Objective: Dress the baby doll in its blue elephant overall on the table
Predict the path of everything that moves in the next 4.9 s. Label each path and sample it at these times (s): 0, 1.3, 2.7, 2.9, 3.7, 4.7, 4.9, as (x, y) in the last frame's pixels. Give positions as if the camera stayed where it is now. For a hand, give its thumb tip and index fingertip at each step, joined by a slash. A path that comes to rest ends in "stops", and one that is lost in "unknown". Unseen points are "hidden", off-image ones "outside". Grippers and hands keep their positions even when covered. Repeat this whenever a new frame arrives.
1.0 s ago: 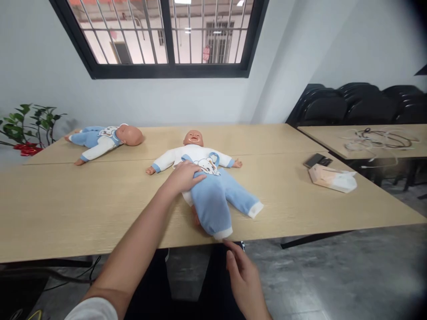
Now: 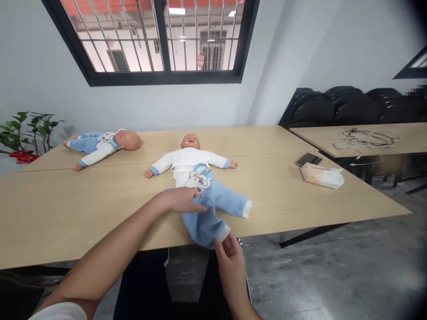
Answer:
blue elephant overall: (209, 203) (201, 215) (196, 221) (196, 221) (186, 239) (197, 228) (202, 217)
left hand: (207, 210)/(195, 204) (190, 240)/(196, 208) (200, 255)/(201, 232) (204, 261)/(200, 236) unknown
right hand: (216, 235)/(218, 225) (200, 256)/(207, 230) (188, 274)/(192, 243) (186, 275)/(189, 242) (170, 199)/(172, 188) (215, 168)/(215, 172) (214, 167)/(214, 167)

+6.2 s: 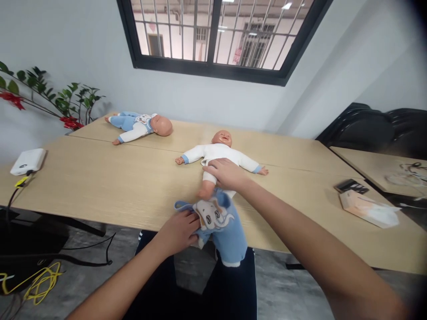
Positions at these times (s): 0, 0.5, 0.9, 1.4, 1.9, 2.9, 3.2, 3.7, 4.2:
blue elephant overall: (221, 224) (219, 223) (214, 220) (206, 218) (204, 216) (204, 216) (203, 217) (205, 212) (214, 179)
left hand: (196, 234)/(203, 225) (191, 224)/(198, 215) (183, 212)/(190, 205) (182, 198)/(180, 190) (184, 197)/(181, 193) (193, 195)/(186, 186) (193, 197)/(185, 187) (189, 198)/(185, 191) (186, 203)/(181, 191)
right hand: (213, 176)/(204, 169) (210, 186)/(203, 184) (209, 194)/(202, 187) (208, 196)/(202, 191) (206, 195)/(200, 188) (204, 184)/(203, 180) (203, 192)/(206, 195) (211, 182)/(214, 188) (230, 151)/(230, 149)

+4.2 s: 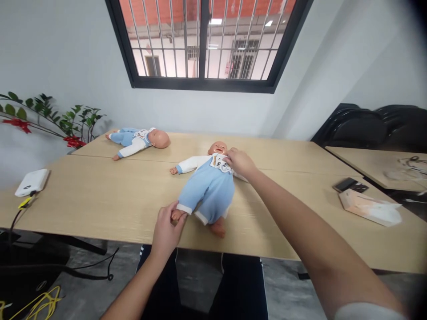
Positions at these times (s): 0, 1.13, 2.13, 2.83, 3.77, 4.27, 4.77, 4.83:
blue elephant overall: (209, 188) (214, 190) (229, 192) (229, 196) (216, 200) (218, 196) (219, 200) (219, 201)
baby doll in white clothes: (213, 176) (215, 178) (220, 180) (221, 184) (217, 175) stops
left hand: (183, 214)/(178, 202) (200, 234)/(198, 232) (210, 185)/(209, 189) (201, 187)/(202, 184) (231, 177)/(226, 176) (229, 167)/(223, 171) (241, 178)/(240, 173) (241, 180)/(237, 177)
right hand: (223, 159)/(224, 157) (211, 219)/(210, 217) (216, 212)/(221, 191) (216, 223)/(216, 204) (233, 170)/(232, 168) (235, 177)/(233, 180) (230, 183)/(234, 183) (232, 182)/(234, 183)

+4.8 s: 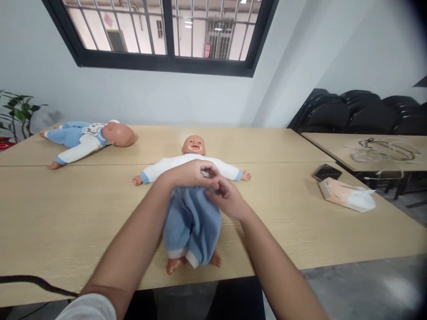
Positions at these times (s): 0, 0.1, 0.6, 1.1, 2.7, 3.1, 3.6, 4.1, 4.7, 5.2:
blue elephant overall: (193, 217) (194, 218) (191, 219) (192, 221) (198, 222) (203, 214) (205, 219) (203, 220) (207, 230) (204, 218)
left hand: (219, 184)/(219, 175) (220, 188)/(215, 180) (213, 190)/(204, 192) (217, 214)/(198, 200) (225, 210)/(216, 190) (218, 190)/(218, 178) (226, 205)/(221, 198) (230, 208)/(220, 193) (211, 245)/(218, 235) (206, 238)/(210, 220)
right hand: (207, 190)/(211, 190) (208, 189)/(212, 190) (200, 240)/(211, 217) (223, 246)/(216, 236) (217, 230)/(215, 208) (218, 225)/(215, 220) (224, 224)/(224, 207) (215, 232)/(211, 219) (222, 201)/(222, 186) (226, 196)/(226, 199)

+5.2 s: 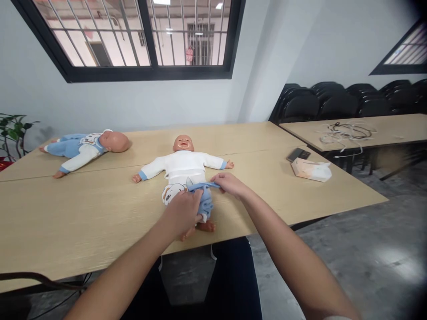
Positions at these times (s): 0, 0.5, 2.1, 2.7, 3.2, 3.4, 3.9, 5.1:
blue elephant overall: (196, 198) (196, 202) (198, 213) (199, 213) (199, 211) (201, 211) (201, 207) (192, 201)
left hand: (199, 212)/(200, 199) (197, 222)/(203, 219) (195, 225)/(202, 225) (194, 223)/(203, 224) (193, 216)/(208, 209) (195, 212)/(210, 203) (190, 203)/(197, 204) (196, 214)/(189, 204)
right hand: (212, 179)/(213, 182) (197, 174)/(199, 177) unknown

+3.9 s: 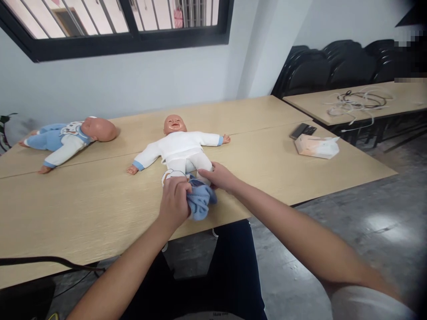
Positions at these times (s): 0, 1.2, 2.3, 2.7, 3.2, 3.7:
blue elephant overall: (196, 196) (185, 189) (189, 187) (190, 184) (192, 170) (193, 168)
left hand: (184, 191)/(191, 193) (191, 203)/(183, 193) (190, 198)/(184, 190) (190, 201)/(184, 197) (201, 206)/(196, 202) (215, 203)/(205, 202)
right hand: (198, 169)/(201, 169) (192, 170)/(192, 173) (200, 168)/(189, 179) (210, 171)/(206, 174) (206, 142)/(201, 141) (209, 144)/(209, 139)

